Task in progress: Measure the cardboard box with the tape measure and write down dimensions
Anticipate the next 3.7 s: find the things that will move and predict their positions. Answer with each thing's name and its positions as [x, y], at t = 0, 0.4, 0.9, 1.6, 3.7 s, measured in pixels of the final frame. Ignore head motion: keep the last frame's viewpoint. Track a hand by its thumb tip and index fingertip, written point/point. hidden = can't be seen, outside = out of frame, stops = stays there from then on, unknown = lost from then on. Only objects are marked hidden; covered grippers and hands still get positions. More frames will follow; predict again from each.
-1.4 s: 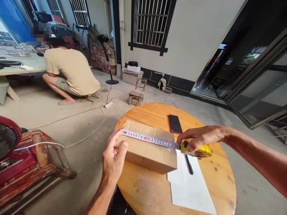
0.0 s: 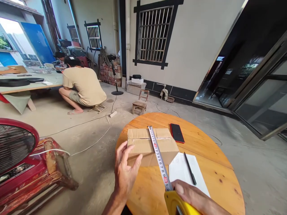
yellow tape measure: [178, 205] [171, 208] [176, 175] [180, 146] [185, 210]
left hand: [138, 154]/[134, 146] [138, 154]/[135, 147] [135, 158]/[124, 145] [130, 154]/[123, 142] [129, 159]/[126, 154]
right hand: [179, 188]/[170, 201] [171, 204]/[159, 201] unknown

